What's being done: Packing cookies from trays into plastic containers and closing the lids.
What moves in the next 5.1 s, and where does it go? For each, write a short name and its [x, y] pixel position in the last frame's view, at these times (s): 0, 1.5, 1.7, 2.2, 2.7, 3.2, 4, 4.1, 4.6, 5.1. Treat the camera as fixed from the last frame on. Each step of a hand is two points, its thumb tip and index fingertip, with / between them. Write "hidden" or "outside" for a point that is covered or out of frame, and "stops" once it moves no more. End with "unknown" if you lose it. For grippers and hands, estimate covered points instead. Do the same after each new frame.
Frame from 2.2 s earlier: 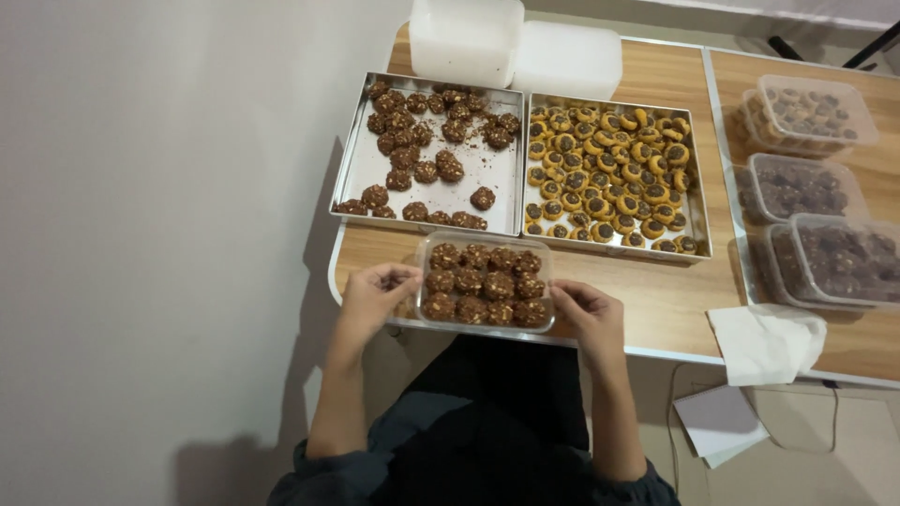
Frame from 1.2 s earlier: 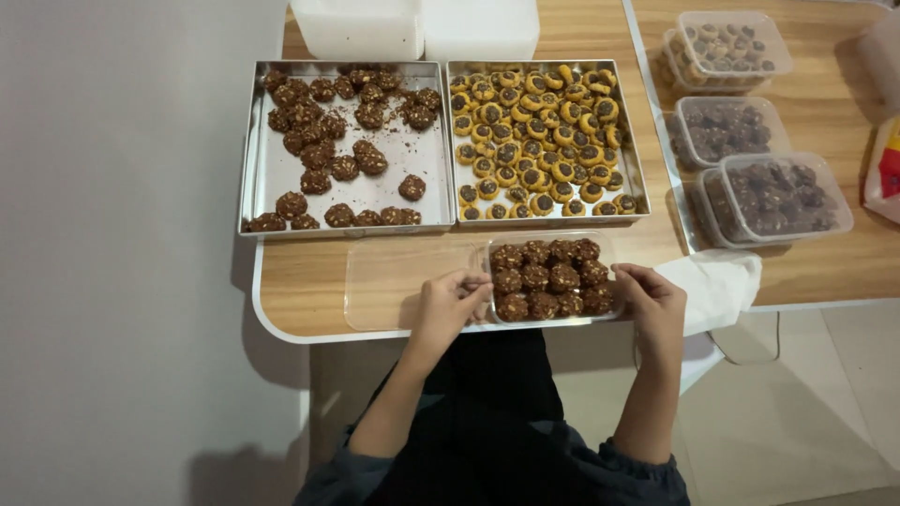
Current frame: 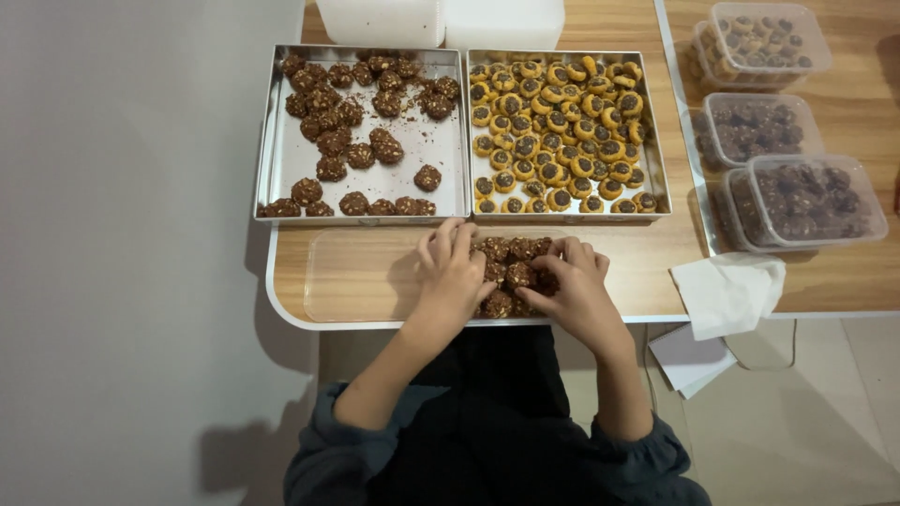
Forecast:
clear container filled with chocolate cookies: [513, 277] [490, 273] stops
clear plastic lid: [371, 275] [371, 275] [373, 273] [325, 285] [410, 271] [487, 276] stops
left hand: [490, 288]/[477, 270] [307, 290]/[301, 283] [300, 293]/[296, 279] [250, 312]/[244, 297] [330, 302]/[319, 275] [391, 274]/[396, 250] [419, 265]/[420, 239] [422, 268]/[423, 239] [421, 271]/[424, 247] [425, 276]/[430, 239]
right hand: [520, 293]/[535, 272] [602, 300]/[588, 265] [595, 298]/[582, 266] [569, 290]/[565, 269] [505, 293]/[496, 274] [561, 280]/[563, 257] [555, 268]/[552, 237] [557, 267]/[553, 238] [552, 265]/[551, 235] [549, 267]/[552, 236]

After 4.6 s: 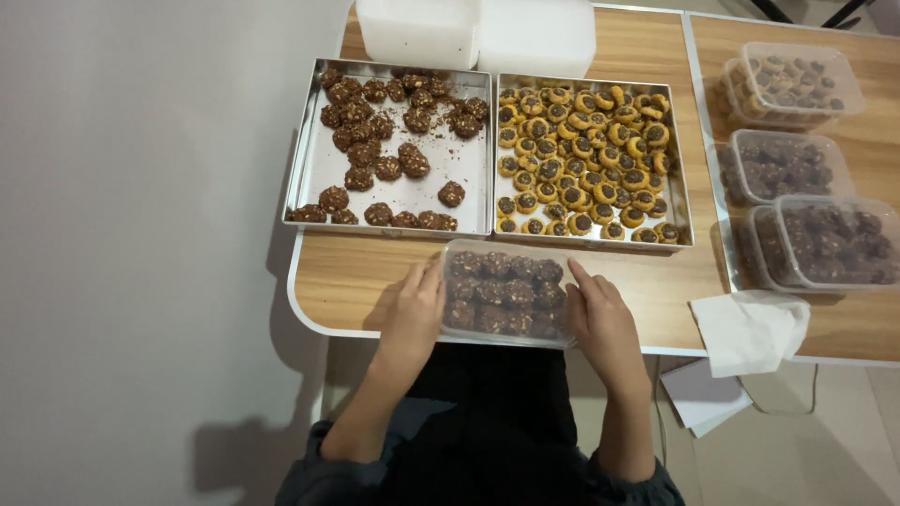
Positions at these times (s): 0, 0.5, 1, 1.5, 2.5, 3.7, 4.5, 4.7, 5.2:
left hand: [441, 287]/[445, 263] [444, 292]/[453, 256] [452, 310]/[466, 248] [456, 289]/[484, 247] [523, 330]/[503, 246] [511, 301]/[504, 243] [461, 279]/[490, 246] [461, 277]/[488, 247] [450, 266]/[464, 240]
right hand: [572, 291]/[572, 261] [569, 293]/[573, 261] [570, 292]/[573, 258] [571, 294]/[572, 258] [513, 355]/[543, 249] [523, 343]/[542, 250] [515, 283]/[521, 249] [520, 282]/[523, 247] [541, 274]/[549, 244]

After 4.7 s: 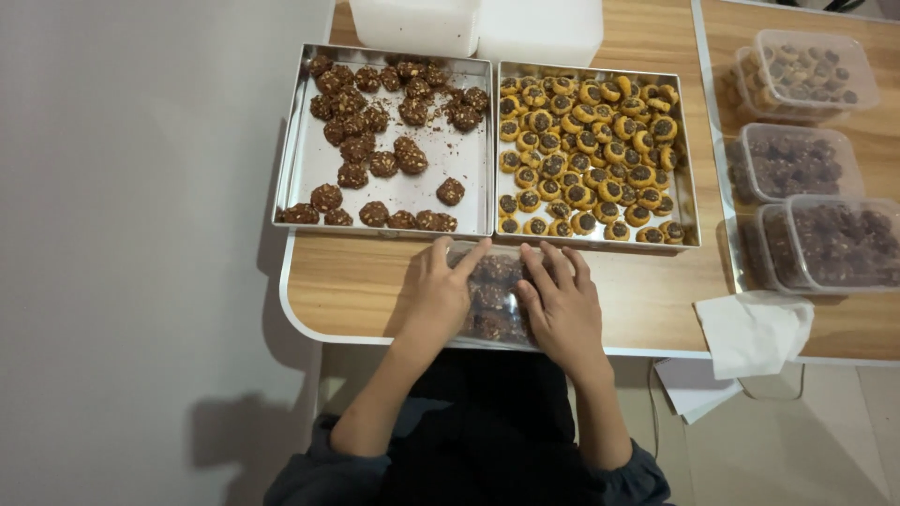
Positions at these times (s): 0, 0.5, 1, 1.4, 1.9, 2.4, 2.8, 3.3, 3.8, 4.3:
clear container filled with chocolate cookies: [501, 295] [499, 302] [507, 308] [504, 297] [511, 312] [512, 308] [510, 308] [507, 311] [503, 309] [508, 315]
left hand: [459, 278]/[487, 247] [448, 267]/[463, 240] [443, 273]/[448, 244] [441, 278]/[448, 247] [493, 371]/[468, 248] [482, 361]/[474, 248] [487, 365]/[472, 247] [487, 361]/[463, 243] [449, 297]/[437, 282] [441, 314]/[434, 298]
right hand: [521, 284]/[524, 247] [543, 277]/[551, 244] [578, 281]/[587, 260] [564, 283]/[574, 256] [518, 373]/[564, 252] [520, 369]/[560, 258] [527, 378]/[561, 260] [552, 353]/[566, 266] [559, 327]/[572, 288] [574, 319]/[567, 307]

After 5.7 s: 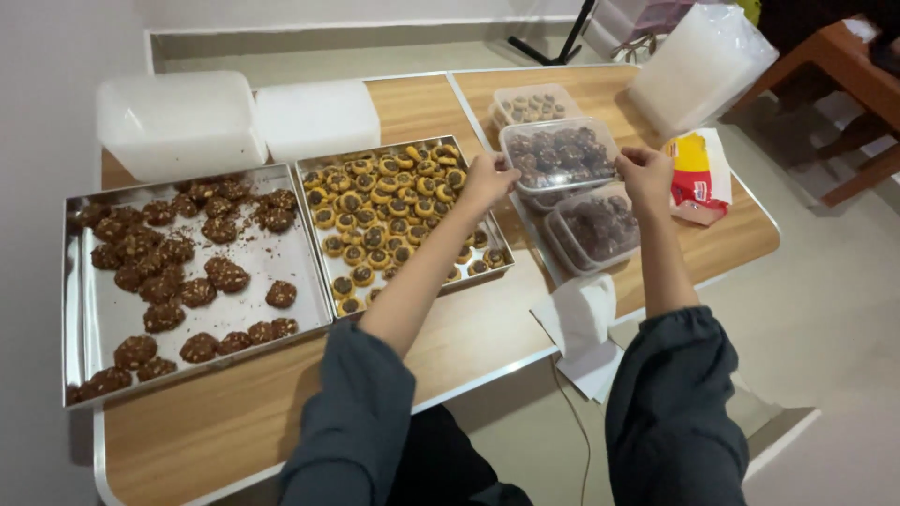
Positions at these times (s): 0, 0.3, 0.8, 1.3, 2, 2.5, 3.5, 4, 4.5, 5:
clear container filled with chocolate cookies: [560, 156] [564, 160] [565, 159] [577, 164] [581, 166] [577, 166] [576, 158] stops
clear plastic lid: [560, 153] [564, 157] [565, 156] [577, 162] [580, 163] [577, 165] [577, 155] stops
stacked lidded containers of chocolate cookies: [598, 229] [598, 229] [598, 229] [598, 229] [598, 229] [598, 229] [609, 221] stops
left hand: [522, 175]/[520, 174] [537, 182]/[528, 170] [551, 181]/[540, 177] [564, 186]/[540, 182] [566, 196]/[543, 185] [556, 202]/[556, 206] [590, 236]/[574, 239] [593, 243]/[578, 231] [550, 336]/[571, 314] [553, 337]/[563, 317]
right hand: [617, 158]/[623, 148] [617, 159]/[620, 149] [614, 169]/[611, 154] [628, 170]/[620, 159] [629, 178]/[621, 179] [625, 171]/[622, 171] [642, 193]/[642, 203] [652, 187]/[650, 196] [645, 276]/[646, 274] [606, 282]/[616, 281]

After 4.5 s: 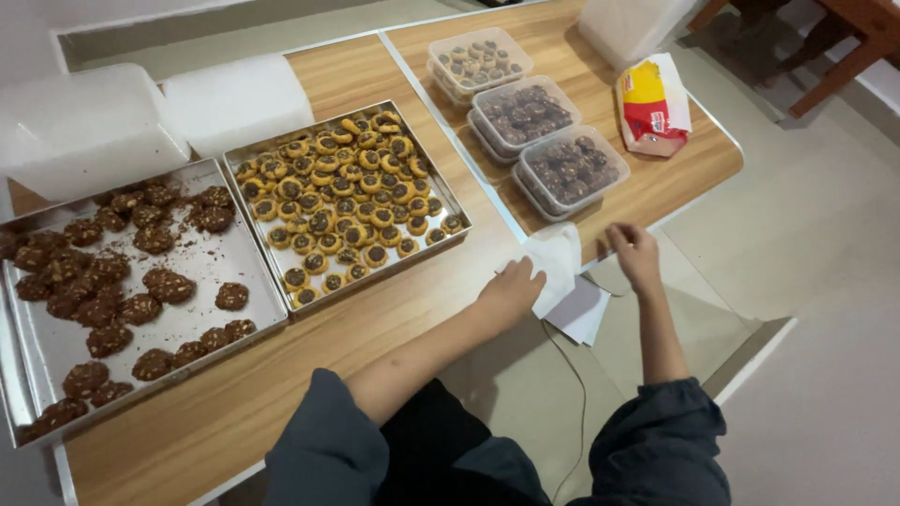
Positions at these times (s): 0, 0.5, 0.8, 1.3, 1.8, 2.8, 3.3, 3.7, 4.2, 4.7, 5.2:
white paper napkin: [551, 261] [550, 258] [563, 254] [580, 239] [579, 235] [581, 243] stops
empty clear plastic container: hidden hidden hidden hidden hidden hidden hidden [75, 128] [83, 117] [81, 122] [44, 122]
left hand: [520, 302]/[538, 277] [524, 303]/[532, 280] [527, 295]/[532, 273] [544, 306]/[542, 277] [528, 319]/[544, 278] [242, 423]/[248, 398] [137, 391]/[135, 377] [100, 217]/[98, 208] [50, 163]/[58, 158] [40, 161]/[46, 155] outside
right hand: [611, 225]/[613, 223] [570, 239]/[579, 236] [592, 229]/[604, 214] [607, 218]/[629, 197] [616, 205]/[637, 197] [543, 207]/[545, 196] [414, 276]/[405, 271] [255, 184]/[244, 183] [166, 129]/[169, 125] [152, 123]/[147, 117] [163, 131]/[150, 124]

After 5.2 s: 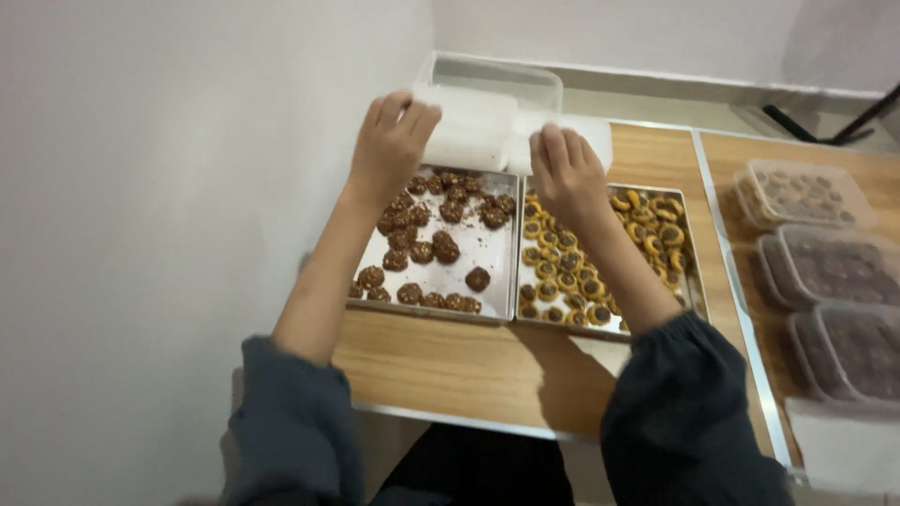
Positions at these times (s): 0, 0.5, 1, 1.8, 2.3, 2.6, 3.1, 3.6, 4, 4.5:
empty clear plastic container: [487, 112] [507, 382] [505, 379] [532, 380] stops
clear plastic lid: hidden hidden hidden hidden hidden hidden [560, 138] [562, 136] [568, 130] [591, 178]
left hand: [424, 117]/[435, 115] [453, 418]/[455, 414] [440, 411]/[449, 401] [465, 406]/[477, 403] [465, 402]/[479, 393] [469, 287]/[478, 283] [539, 164]/[539, 166] [535, 156]/[543, 154] [542, 149]/[546, 149] [559, 136]/[556, 144]
right hand: [545, 145]/[539, 137] [563, 446]/[561, 439] [561, 427]/[554, 423] [592, 428]/[588, 424] [606, 431]/[606, 417] [662, 353]/[654, 344] [594, 172]/[592, 171] [589, 173]/[591, 164] [593, 161]/[600, 157] [645, 174]/[650, 171]

